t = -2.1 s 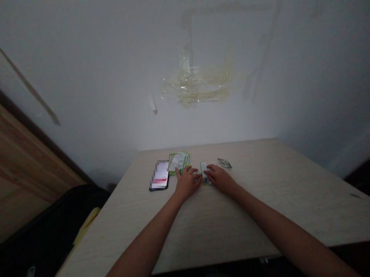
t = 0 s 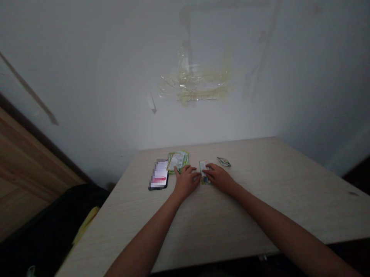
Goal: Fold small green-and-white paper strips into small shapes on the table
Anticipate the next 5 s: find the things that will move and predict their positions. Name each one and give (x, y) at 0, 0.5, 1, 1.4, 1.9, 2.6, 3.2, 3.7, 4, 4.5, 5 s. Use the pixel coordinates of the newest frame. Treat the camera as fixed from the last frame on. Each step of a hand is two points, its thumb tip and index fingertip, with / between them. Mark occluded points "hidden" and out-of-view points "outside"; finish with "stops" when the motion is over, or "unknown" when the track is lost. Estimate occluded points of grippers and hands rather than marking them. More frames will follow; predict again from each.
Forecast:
right hand: (207, 175)/(202, 171) (207, 175)/(202, 171) (210, 172)/(207, 171) (210, 172)/(208, 172) (210, 172)/(209, 173) (211, 176)/(213, 178) (214, 184)/(216, 186) (213, 186)/(217, 187) (212, 179)/(214, 181) (212, 178)/(211, 179) (210, 172)/(209, 174)

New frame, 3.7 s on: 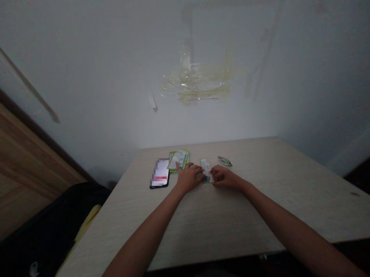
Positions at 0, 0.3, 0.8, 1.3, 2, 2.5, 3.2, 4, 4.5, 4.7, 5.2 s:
right hand: (214, 185)/(218, 186) (213, 178)/(215, 180) (213, 177)/(212, 179) (211, 172)/(210, 173) (210, 168)/(207, 166) (208, 164)/(207, 164) (209, 166)/(207, 165) (212, 175)/(212, 178) (210, 170)/(212, 173) (210, 168)/(211, 171) (208, 163)/(209, 166)

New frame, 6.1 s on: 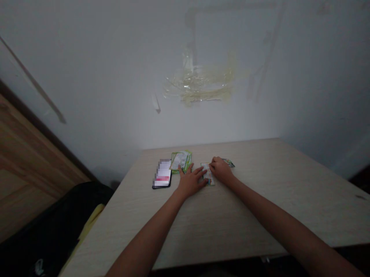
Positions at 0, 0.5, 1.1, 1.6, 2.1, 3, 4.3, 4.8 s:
right hand: (209, 166)/(210, 167) (210, 169)/(212, 171) (212, 172)/(214, 175) (214, 176)/(213, 179) (216, 184)/(215, 187) (218, 185)/(216, 187) (212, 172)/(211, 172) (209, 166)/(210, 168)

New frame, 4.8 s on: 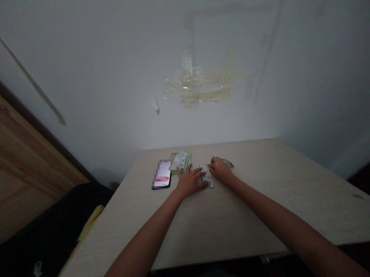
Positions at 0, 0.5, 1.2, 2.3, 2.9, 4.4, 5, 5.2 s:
right hand: (209, 167)/(209, 169) (208, 166)/(209, 168) (209, 169)/(210, 171) (213, 178)/(214, 182) (217, 188)/(216, 192) (212, 175)/(213, 177) (209, 167)/(210, 170) (208, 166)/(210, 168)

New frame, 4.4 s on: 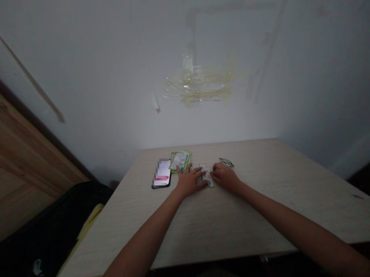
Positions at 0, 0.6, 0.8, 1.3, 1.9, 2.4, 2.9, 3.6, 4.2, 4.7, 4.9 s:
left hand: (208, 183)/(207, 173) (208, 183)/(207, 173) (208, 183)/(207, 172) (206, 180)/(205, 171) (201, 177)/(203, 170) (202, 178)/(202, 171) (202, 175)/(201, 172) (202, 173)/(194, 158) (201, 174)/(191, 158) (202, 174)/(203, 171) (204, 177)/(203, 170)
right hand: (212, 174)/(213, 176) (209, 167)/(210, 169) (208, 165)/(209, 168) (210, 172)/(208, 171) (208, 184)/(205, 174) (213, 180)/(207, 174) (210, 180)/(207, 176) (211, 174)/(209, 175) (218, 167)/(218, 169) (219, 170)/(219, 169) (219, 171)/(211, 163)

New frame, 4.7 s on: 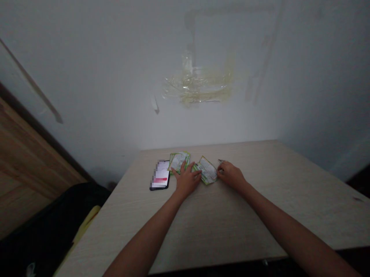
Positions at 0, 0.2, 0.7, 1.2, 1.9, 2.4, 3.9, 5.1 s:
left hand: (201, 176)/(202, 172) (203, 179)/(202, 172) (205, 184)/(203, 173) (204, 180)/(202, 175) (200, 174)/(196, 176) (200, 174)/(194, 162) (203, 176)/(204, 174) (205, 177)/(203, 176)
right hand: (218, 171)/(218, 171) (218, 173)/(210, 165) (212, 183)/(208, 173) (216, 180)/(209, 172) (213, 173)/(210, 164) (212, 173)/(210, 161) (213, 177)/(210, 176) (211, 174)/(209, 173)

